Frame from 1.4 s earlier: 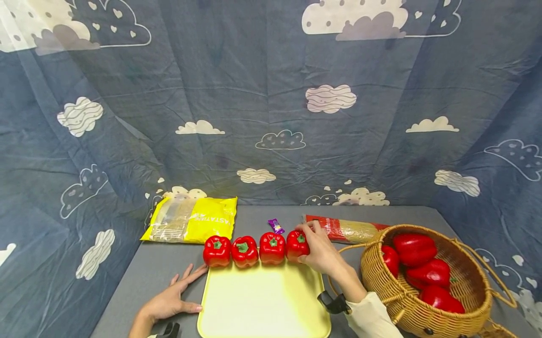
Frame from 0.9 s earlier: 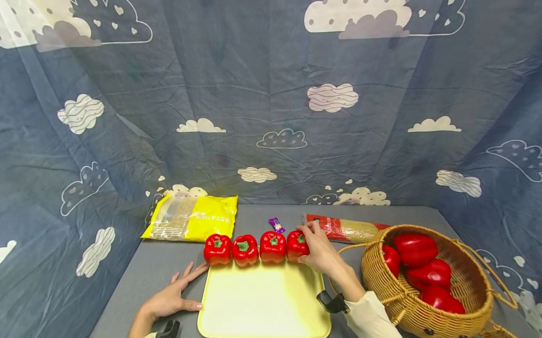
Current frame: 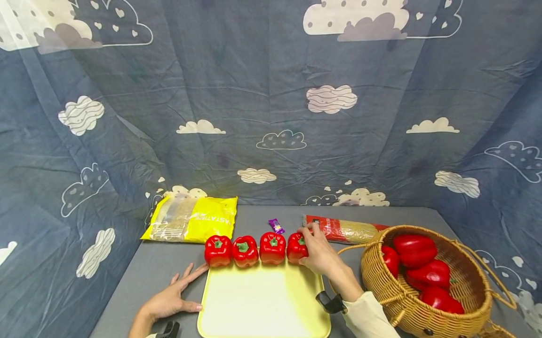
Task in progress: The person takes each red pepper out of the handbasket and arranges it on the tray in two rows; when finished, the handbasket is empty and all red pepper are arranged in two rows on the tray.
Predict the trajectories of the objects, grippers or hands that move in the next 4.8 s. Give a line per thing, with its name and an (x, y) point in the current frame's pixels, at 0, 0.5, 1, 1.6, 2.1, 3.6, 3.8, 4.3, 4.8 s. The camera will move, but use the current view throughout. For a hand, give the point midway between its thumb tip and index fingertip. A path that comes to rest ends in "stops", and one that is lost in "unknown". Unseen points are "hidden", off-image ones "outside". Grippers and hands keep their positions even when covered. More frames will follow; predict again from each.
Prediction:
right hand: (304, 246) (304, 246) (304, 244) (305, 242) (311, 236) (408, 240) (419, 250) (431, 265) (432, 276)

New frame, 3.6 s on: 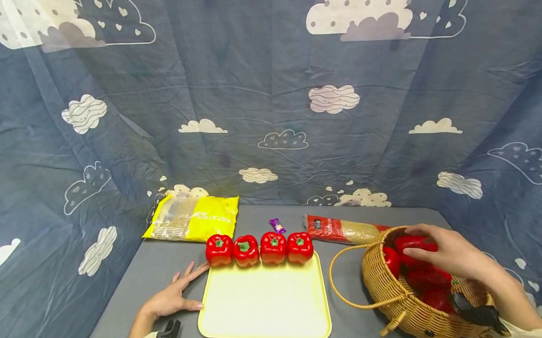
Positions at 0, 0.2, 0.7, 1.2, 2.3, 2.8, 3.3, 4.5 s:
right hand: (409, 241) (421, 251) (433, 266) (433, 277) (433, 274) (432, 278) stops

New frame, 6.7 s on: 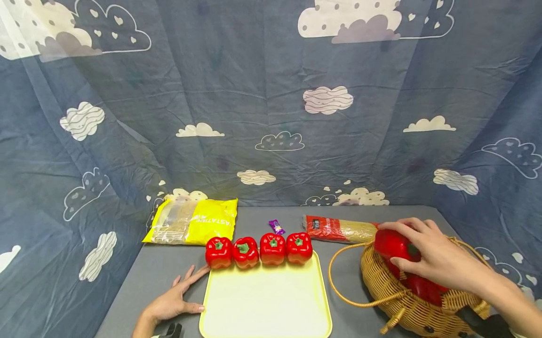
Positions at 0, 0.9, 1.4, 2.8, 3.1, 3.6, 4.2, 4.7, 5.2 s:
red bell pepper: (395, 246) (369, 237) (351, 235) (287, 247) (276, 251) (262, 257) (246, 261) (238, 265) (227, 270)
right hand: (391, 243) (363, 234) (345, 233) (278, 245) (271, 249) (257, 254) (239, 255) (233, 261) (227, 265)

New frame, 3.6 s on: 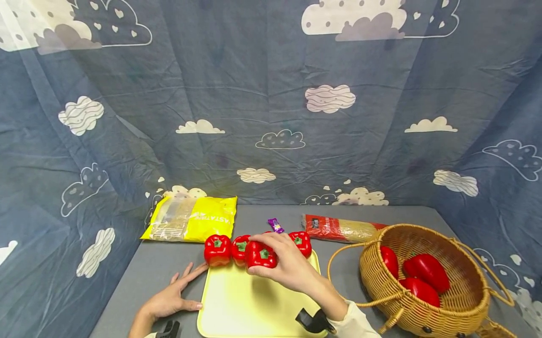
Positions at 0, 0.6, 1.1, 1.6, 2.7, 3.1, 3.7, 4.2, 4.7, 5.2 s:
red bell pepper: (261, 255) (245, 259) (236, 263) (226, 268) (213, 284) stops
right hand: (257, 253) (238, 253) (232, 259) (226, 263) (215, 281) (215, 278) (218, 276) (218, 276) (219, 274) (224, 270)

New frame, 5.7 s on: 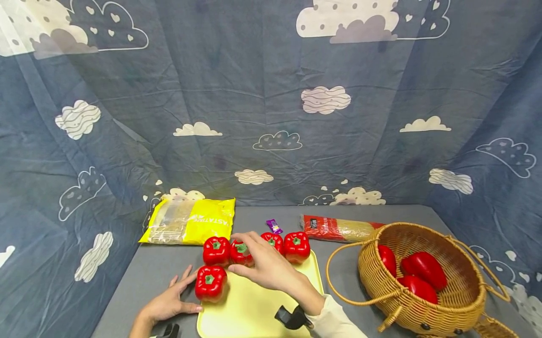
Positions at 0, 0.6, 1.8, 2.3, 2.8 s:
right hand: (238, 251) (255, 239) (341, 231) (387, 234) (408, 251)

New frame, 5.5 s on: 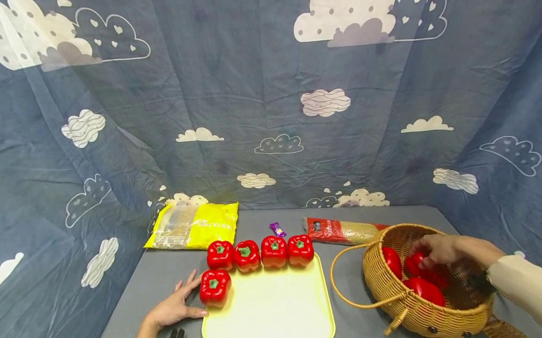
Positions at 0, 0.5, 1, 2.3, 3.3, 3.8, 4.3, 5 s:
red bell pepper: (427, 269) (422, 259) (418, 252) (384, 243) (348, 252) (328, 255) (312, 260) (287, 271)
right hand: (421, 260) (418, 250) (414, 245) (382, 244) (351, 254) (331, 258) (317, 263) (294, 273)

